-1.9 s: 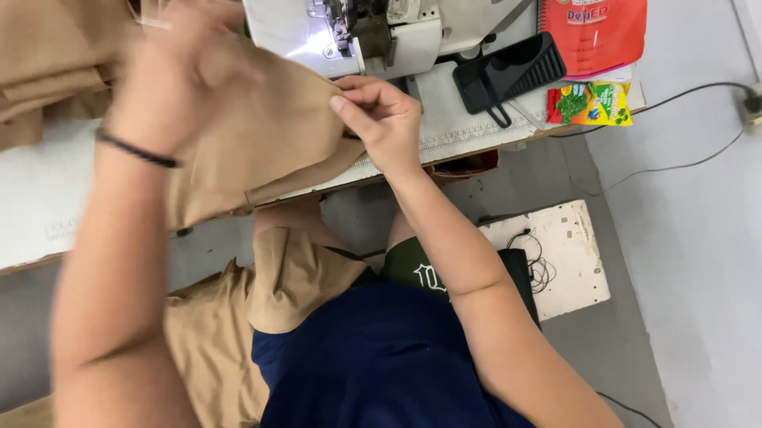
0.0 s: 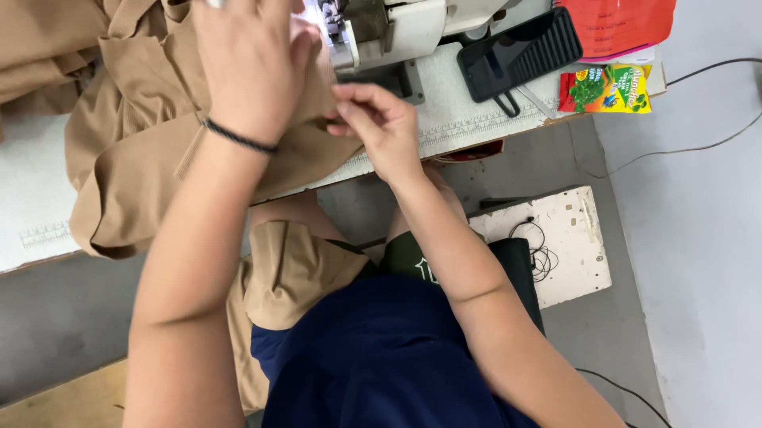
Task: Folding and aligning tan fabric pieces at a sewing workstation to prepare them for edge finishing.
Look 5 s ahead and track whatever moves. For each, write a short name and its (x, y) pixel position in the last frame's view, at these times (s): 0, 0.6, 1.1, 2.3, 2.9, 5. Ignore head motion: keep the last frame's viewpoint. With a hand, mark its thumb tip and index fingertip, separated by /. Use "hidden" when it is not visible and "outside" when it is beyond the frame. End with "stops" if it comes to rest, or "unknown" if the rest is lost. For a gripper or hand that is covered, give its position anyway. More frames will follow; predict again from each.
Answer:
small tan fabric piece: (298, 101) (280, 94) hidden (403, 97) (465, 65) (458, 98)
large tan fabric panel: (295, 272) (295, 272) (295, 272) (295, 272) (291, 262) (129, 149)
right hand: (343, 106)/(335, 94) (362, 96)/(386, 85) (350, 70)/(373, 58) (478, 20)/(477, 23) (504, 17)/(518, 24) (316, 83)/(281, 84)

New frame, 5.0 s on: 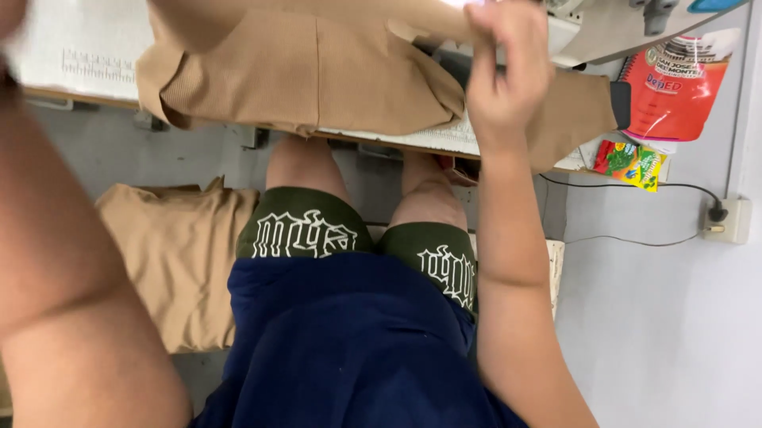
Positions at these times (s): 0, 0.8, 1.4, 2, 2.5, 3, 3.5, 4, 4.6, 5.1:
large tan fabric panel: (310, 10) (315, 89) (315, 96) stops
right hand: (491, 37)/(472, 22) (399, 102)/(415, 79) (413, 91)/(415, 80) (421, 91)/(423, 88) (420, 85)/(420, 85) (416, 87)/(421, 78) stops

